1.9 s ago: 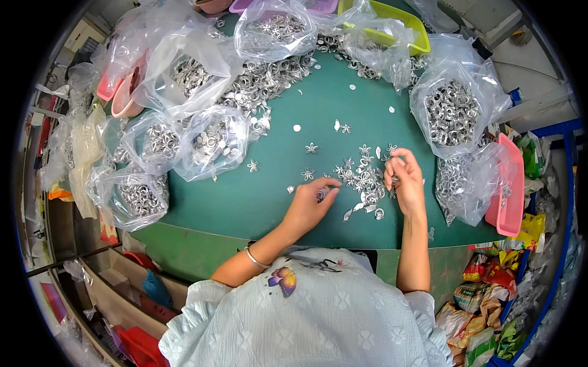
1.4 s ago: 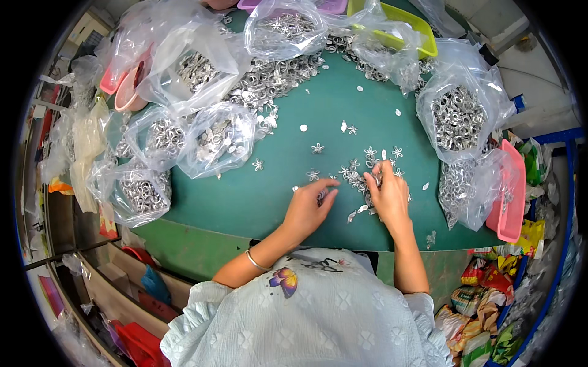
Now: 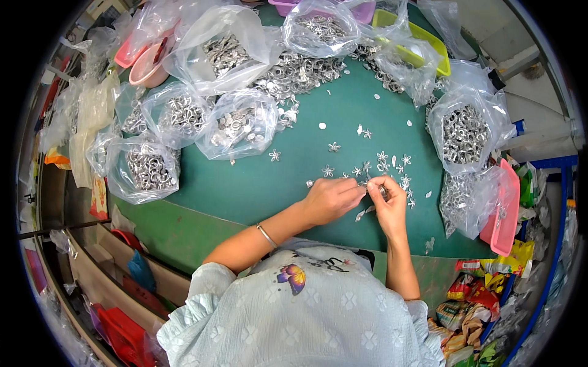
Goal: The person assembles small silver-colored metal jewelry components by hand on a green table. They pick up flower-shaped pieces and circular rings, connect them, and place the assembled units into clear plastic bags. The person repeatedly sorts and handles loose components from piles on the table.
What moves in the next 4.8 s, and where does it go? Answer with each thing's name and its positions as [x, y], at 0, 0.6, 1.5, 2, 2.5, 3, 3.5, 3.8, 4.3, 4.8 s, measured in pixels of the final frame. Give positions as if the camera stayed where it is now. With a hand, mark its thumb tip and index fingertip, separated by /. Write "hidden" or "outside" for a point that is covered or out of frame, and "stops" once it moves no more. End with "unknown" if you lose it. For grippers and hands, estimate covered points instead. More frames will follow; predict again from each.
bunch of silver rings: hidden [335, 180] [282, 197] [270, 214] [258, 215] [253, 214] [108, 164] hidden hidden hidden
silver ring with ornament: [365, 184] [361, 187] [347, 172] [240, 189] [174, 179] hidden hidden hidden hidden hidden
left hand: [358, 196]/[361, 192] [353, 180]/[353, 183] [266, 173]/[291, 163] [264, 190]/[271, 196] [250, 190]/[259, 197] [243, 190]/[254, 196] [94, 174]/[97, 161] [92, 147]/[98, 145] [291, 205]/[300, 188] [350, 183]/[353, 180]
right hand: [368, 184]/[369, 185] [366, 185]/[362, 193] [360, 155]/[343, 152] [236, 170]/[222, 175] [178, 181]/[164, 168] [167, 172]/[145, 146] [252, 194]/[236, 187] [345, 188]/[339, 181] [400, 213]/[407, 198] [403, 206]/[405, 200]

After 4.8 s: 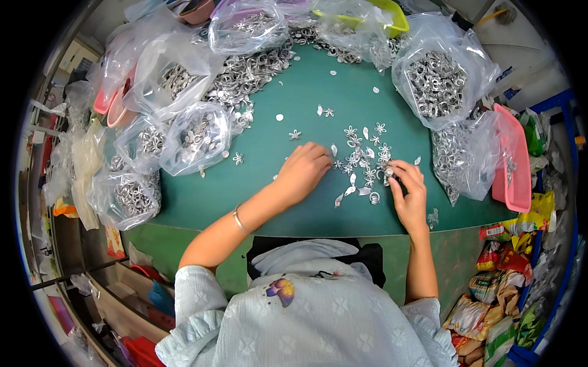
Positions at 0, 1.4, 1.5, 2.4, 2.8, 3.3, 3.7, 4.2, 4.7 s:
silver ring with square face: [389, 172] hidden hidden [400, 179] [409, 178] [421, 176] [414, 184] stops
left hand: [326, 168]/[328, 164] [331, 182]/[345, 167] [336, 184]/[349, 169] [328, 196]/[340, 185] [331, 192]/[343, 183] [324, 193]/[333, 184] [386, 149]/[386, 148] [382, 178]/[391, 163] [375, 143]/[382, 129]
right hand: [391, 180]/[391, 172] [366, 194]/[368, 187] [388, 183]/[390, 181] [395, 187]/[402, 179] [400, 188]/[404, 175] [420, 176]/[414, 168] [413, 183]/[417, 184] [420, 155]/[421, 145] [426, 138]/[423, 134]

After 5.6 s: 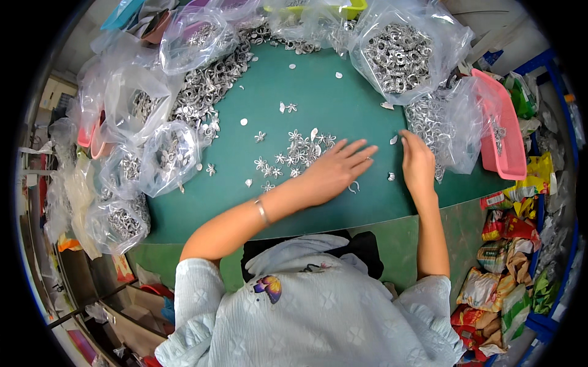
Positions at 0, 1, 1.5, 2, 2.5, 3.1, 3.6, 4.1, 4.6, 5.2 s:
silver ring with square face: [390, 176] [406, 171] [381, 189] hidden hidden hidden hidden hidden hidden hidden
left hand: [350, 177]/[367, 160] [342, 191]/[351, 180] [360, 201]/[368, 182] [356, 186]/[351, 179] [305, 188]/[305, 175] [296, 197]/[292, 185] [297, 191]/[297, 178] [286, 187]/[289, 179] [282, 190]/[281, 179] [186, 212]/[178, 207]
right hand: [402, 143]/[403, 139] [415, 162]/[402, 172] [362, 187]/[361, 188] [358, 171]/[354, 178] [304, 174]/[301, 177] [289, 190]/[292, 191] [297, 184]/[302, 185] [291, 181]/[292, 179] [294, 171]/[296, 170] [320, 182]/[316, 180]

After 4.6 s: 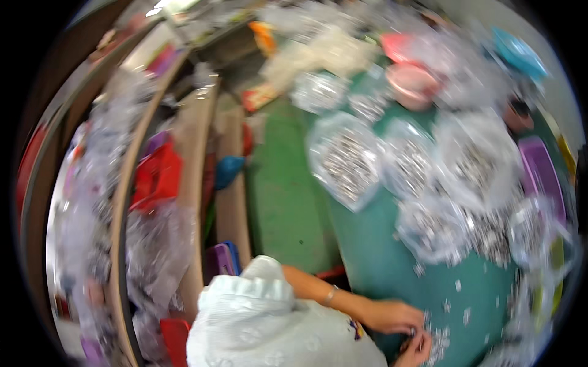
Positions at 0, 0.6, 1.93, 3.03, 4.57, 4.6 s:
left hand: [406, 335]/[415, 332] [373, 233]/[379, 226] [401, 329]/[417, 330] [406, 318]/[419, 315] [455, 279]/[460, 272] [455, 278]/[459, 271]
right hand: [418, 332]/[418, 330] [410, 353]/[410, 350] outside [412, 336]/[420, 334] [464, 325]/[471, 319] [464, 325]/[470, 318]

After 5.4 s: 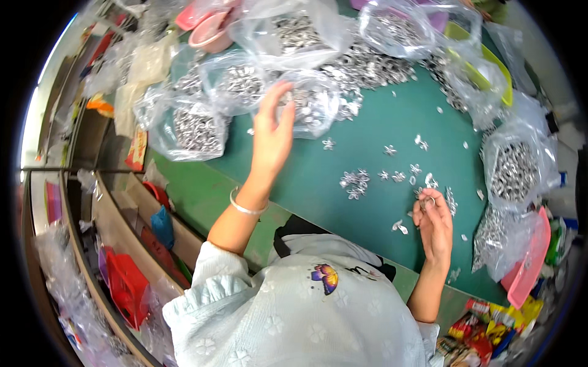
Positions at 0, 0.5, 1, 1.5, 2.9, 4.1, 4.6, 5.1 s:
bunch of silver flower pieces: hidden hidden hidden hidden [377, 248] hidden [418, 203] [414, 230]
left hand: [291, 105]/[290, 86] [357, 201]/[374, 189] [360, 177]/[372, 182] [174, 141]/[169, 129] [390, 234]/[397, 247] [424, 226]/[428, 210] [428, 218]/[423, 214] [430, 204]/[437, 222]
right hand: [427, 207]/[424, 190] [417, 220]/[413, 200] [411, 209]/[417, 194] [447, 208]/[449, 195] [444, 226]/[444, 222] [471, 234]/[465, 229] [441, 227]/[448, 226] [428, 243]/[432, 226]

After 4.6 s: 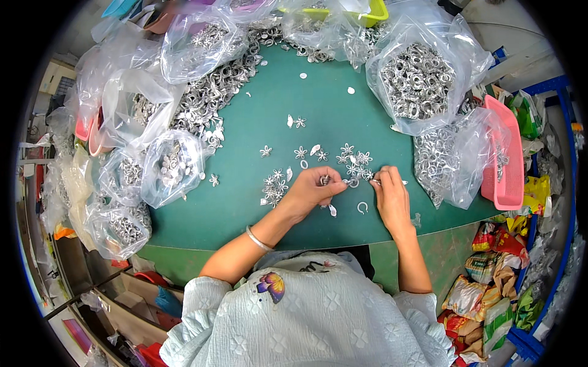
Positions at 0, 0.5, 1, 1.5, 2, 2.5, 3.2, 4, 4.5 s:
bunch of silver flower pieces: [324, 180] [336, 208] [332, 216] [338, 212] [338, 210] [335, 205] [326, 199] [313, 204] [313, 205]
left hand: [343, 188]/[338, 187] [339, 173]/[357, 186] [338, 193]/[353, 196] [339, 190]/[353, 192] [342, 191]/[354, 190] [333, 184]/[348, 183] [326, 178]/[339, 175] [309, 187]/[321, 179] [306, 185]/[322, 184]
right hand: [373, 183]/[378, 178] [353, 216]/[344, 199] [366, 179]/[368, 167] [364, 172]/[370, 164] [368, 162]/[373, 150] [351, 167]/[359, 159] [340, 189]/[338, 169] [327, 163]/[331, 151] [308, 152]/[312, 141]

